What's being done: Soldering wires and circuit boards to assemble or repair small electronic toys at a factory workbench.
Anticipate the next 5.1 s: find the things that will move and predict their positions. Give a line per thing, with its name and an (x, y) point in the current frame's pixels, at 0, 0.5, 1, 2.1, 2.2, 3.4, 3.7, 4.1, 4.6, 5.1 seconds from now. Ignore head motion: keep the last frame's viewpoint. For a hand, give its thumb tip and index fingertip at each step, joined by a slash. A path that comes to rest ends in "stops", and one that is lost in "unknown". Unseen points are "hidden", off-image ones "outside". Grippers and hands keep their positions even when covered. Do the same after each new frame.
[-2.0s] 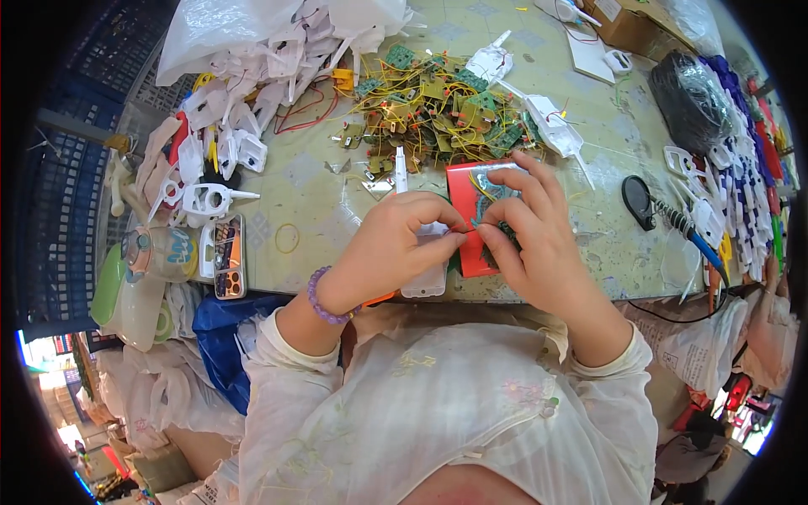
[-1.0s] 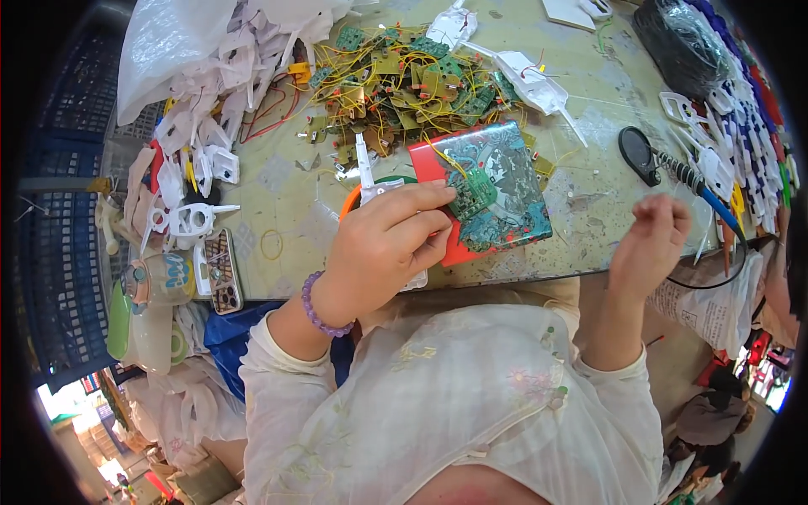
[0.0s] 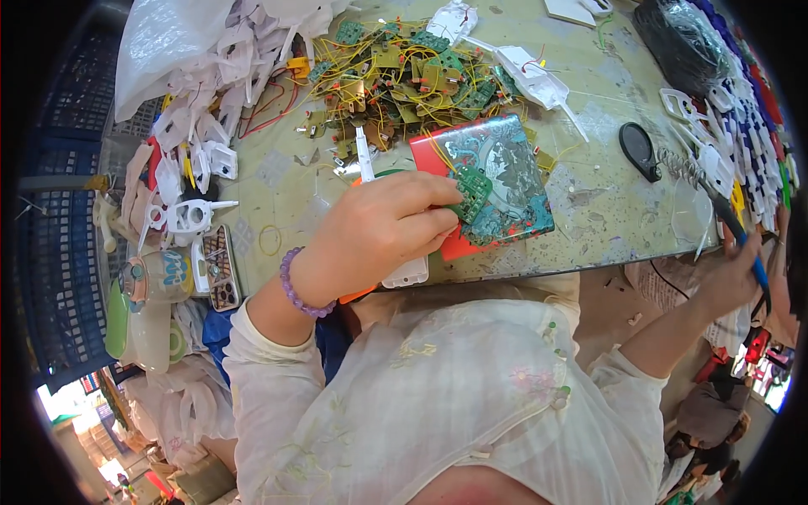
blue and black soldering iron: (731, 221) (672, 275) (619, 235) (607, 238) (607, 239) (625, 238) (620, 243) (614, 251) (607, 248) (609, 245)
green circuit board with yellow wires: (470, 193) (468, 198) (458, 197) (456, 199) (456, 198) (454, 200) stops
left hand: (439, 234)/(448, 222) (453, 229)/(461, 221) (446, 240)/(455, 228) (443, 242)/(448, 230) (443, 242)/(449, 230) (437, 249)/(445, 227) (431, 242)/(434, 230) (435, 237)/(445, 223) (452, 238)/(459, 229) (446, 242)/(456, 230)
right hand: (757, 235)/(749, 230) (724, 314)/(704, 290) (652, 295)/(639, 266) (607, 303)/(620, 276) (606, 303)/(619, 278) (658, 297)/(647, 267) (663, 290)/(652, 263) (661, 303)/(643, 273) (640, 320)/(636, 284) (638, 320)/(630, 287)

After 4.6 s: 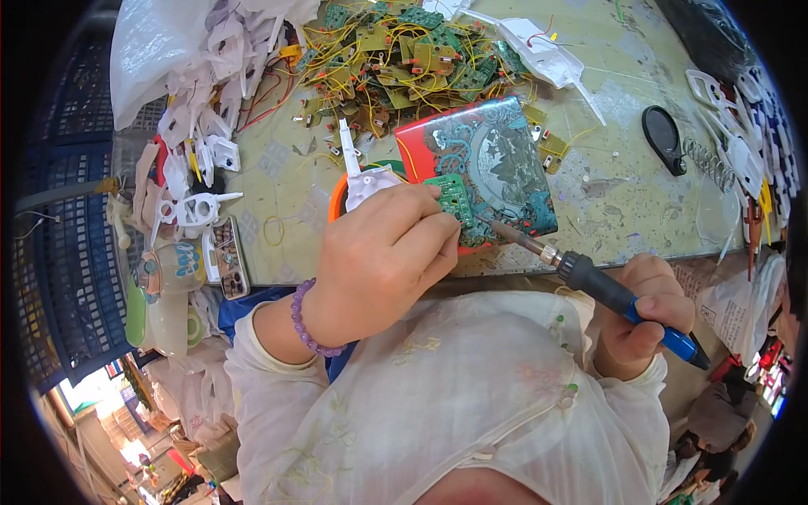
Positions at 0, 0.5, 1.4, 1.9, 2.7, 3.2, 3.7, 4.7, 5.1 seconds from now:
blue and black soldering iron: (596, 284) (596, 282) (560, 284) (550, 291) (590, 295) (543, 298) (558, 299) (730, 188) (722, 181)
green circuit board with yellow wires: (449, 201) (446, 201) (436, 202) (435, 202) (435, 201) (435, 200) (434, 198) (434, 195) (425, 196)
left hand: (444, 236)/(448, 227) (437, 240)/(445, 229) (429, 239)/(431, 230) (433, 240)/(429, 228) (433, 236)/(433, 227) (433, 239)/(435, 226) unknown
right hand: (643, 345)/(645, 301) (640, 346)/(638, 304) (621, 350)/(620, 303) (607, 363)/(609, 311) (650, 354)/(646, 312) (598, 364)/(609, 312) (611, 381)/(621, 329) (737, 180)/(738, 184) (612, 245)/(646, 236)

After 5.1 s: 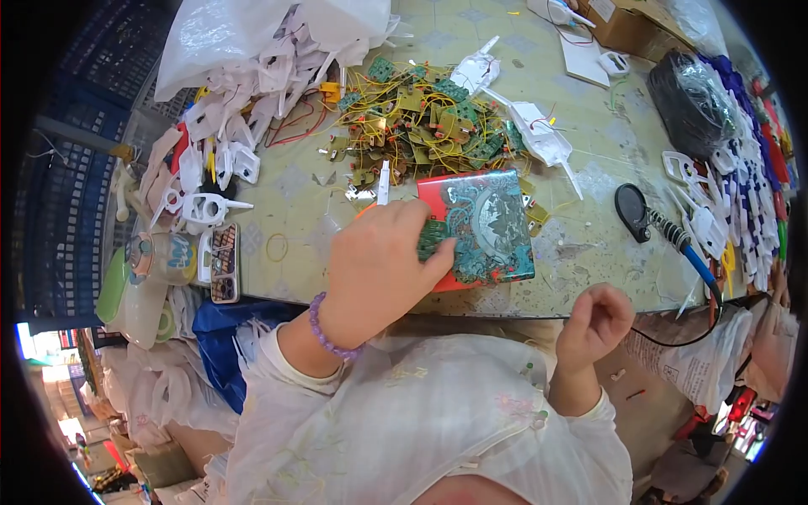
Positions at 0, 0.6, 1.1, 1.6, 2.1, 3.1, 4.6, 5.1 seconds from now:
green circuit board with yellow wires: (433, 239) (380, 256) (353, 242) (352, 261) (351, 279) (354, 266) hidden hidden
white toy front shell with speaker: (529, 126) (529, 126) (529, 126) (529, 126) (529, 126) (529, 126) (541, 117) (493, 239)
left hand: (446, 245)/(423, 216) (374, 280)/(367, 204) (380, 235)/(372, 189) (372, 202)/(365, 192) (306, 231)/(309, 238) (383, 266)/(387, 256) (385, 247)/(386, 232) (421, 260)/(421, 246)
right hand: (580, 295)/(609, 287) (427, 254)/(418, 192) (409, 233)/(403, 221) (389, 313)/(380, 302) (389, 261)/(386, 238) (395, 257)/(384, 234) (569, 158)/(570, 144) (495, 291)/(522, 254)

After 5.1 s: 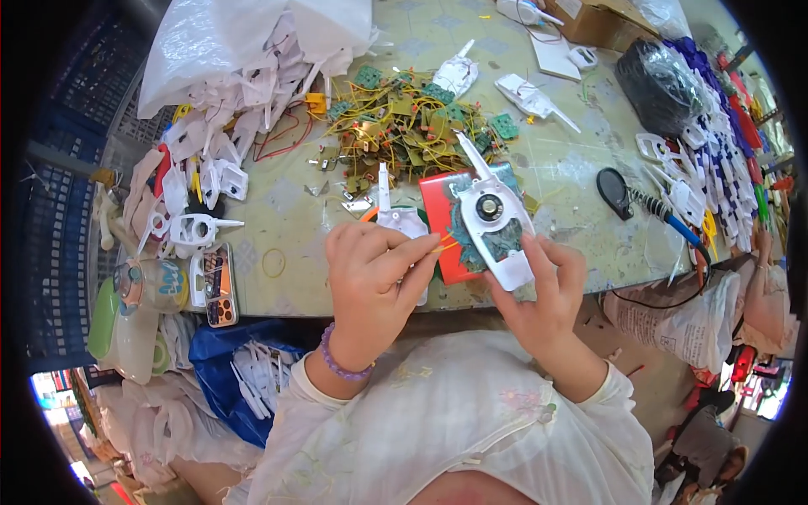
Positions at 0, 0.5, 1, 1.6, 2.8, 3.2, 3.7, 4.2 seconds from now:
blue and black soldering iron: (664, 213) (664, 213) (716, 296) (579, 275) (574, 259) (597, 259) (604, 252) (606, 258)
white toy front shell with speaker: (495, 227) (491, 245) stops
left hand: (429, 256)/(428, 241) (439, 260)/(446, 248) (465, 242)/(460, 237) (465, 244)/(462, 242) (467, 247)/(465, 243) (467, 245)/(464, 242) (453, 270)/(437, 242) (468, 252)/(471, 242)
right hand: (498, 279)/(522, 238) (660, 221)/(680, 224) (733, 321)/(725, 308) (610, 322)/(609, 285) (607, 292)/(608, 269) (641, 303)/(630, 271) (639, 289)/(635, 263) (643, 299)/(638, 272)

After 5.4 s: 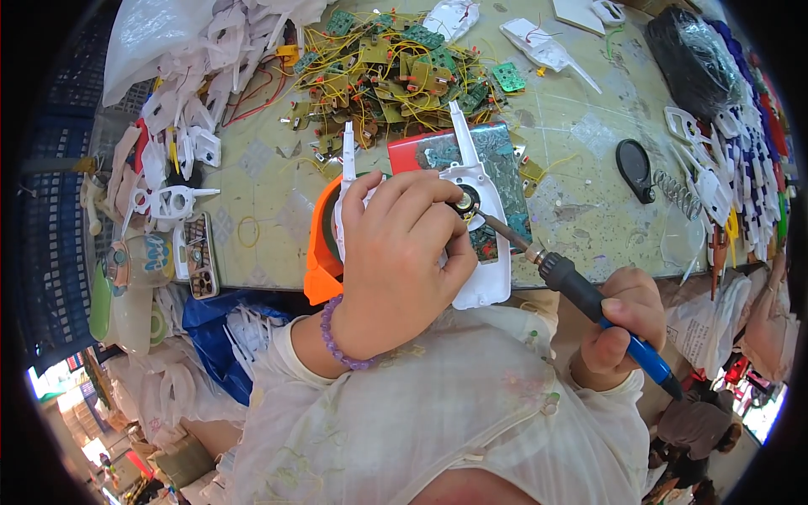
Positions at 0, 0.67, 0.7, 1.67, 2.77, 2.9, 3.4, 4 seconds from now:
blue and black soldering iron: (576, 288) (619, 287) (627, 286) (688, 208) stops
white toy back shell with antenna: (346, 208) (346, 208) (346, 208) (346, 208) (356, 230) (355, 226) (354, 251) (249, 352)
white toy front shell with speaker: (475, 232) (475, 232) (475, 232) (475, 232) (377, 220) (372, 223) (371, 250) (247, 348)
left hand: (451, 232)/(450, 231) (453, 232)/(452, 231) (454, 232)/(453, 230) (450, 225)/(447, 224) (337, 261)/(348, 246) (332, 242)/(337, 225) (343, 218)/(352, 192) (233, 324)/(236, 327)
right hand: (604, 340)/(612, 303) (651, 345)/(657, 307) (656, 342)/(662, 307) (602, 260)/(615, 241) (403, 306)/(370, 277) (393, 311)/(358, 284) (405, 325)/(375, 318) (452, 324)/(436, 328)

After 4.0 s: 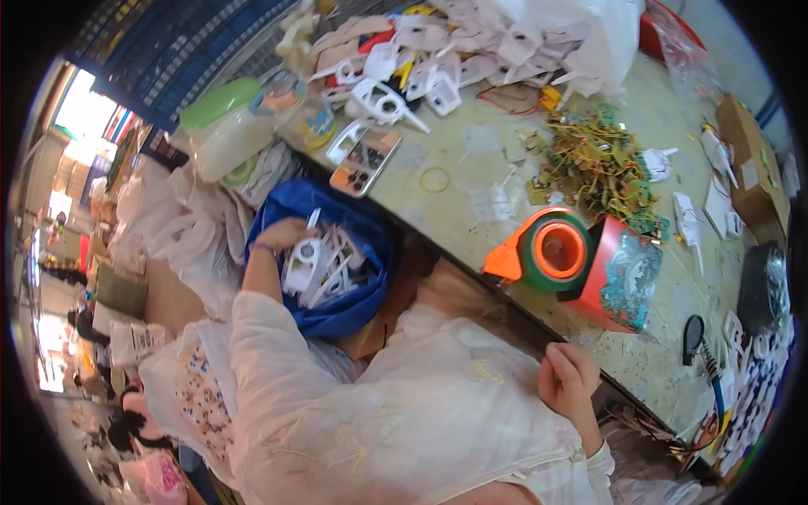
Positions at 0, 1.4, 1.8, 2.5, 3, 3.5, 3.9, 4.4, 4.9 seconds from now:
white toy back shell with antenna: hidden (538, 227) (548, 268) (565, 258) (562, 273) stops
green circuit board with yellow wires: (659, 229) (659, 229) (659, 229) (701, 208) (669, 234) (620, 273) (622, 281) (619, 282) (619, 269)
left hand: (313, 234)/(310, 240) (521, 267)/(520, 248) (549, 282)/(571, 245) (589, 248)/(613, 217) (649, 230)/(664, 221) (601, 250)/(600, 242) (583, 296)/(594, 277) (586, 282)/(587, 273) (590, 282)/(594, 275)
right hand: (549, 359)/(550, 351) (584, 264)/(584, 241) (613, 269)/(615, 253) (707, 223)/(704, 210) (689, 238)/(671, 226) (635, 281)/(638, 266) (612, 309)/(619, 293) (601, 310)/(612, 302) (622, 290)/(637, 270)

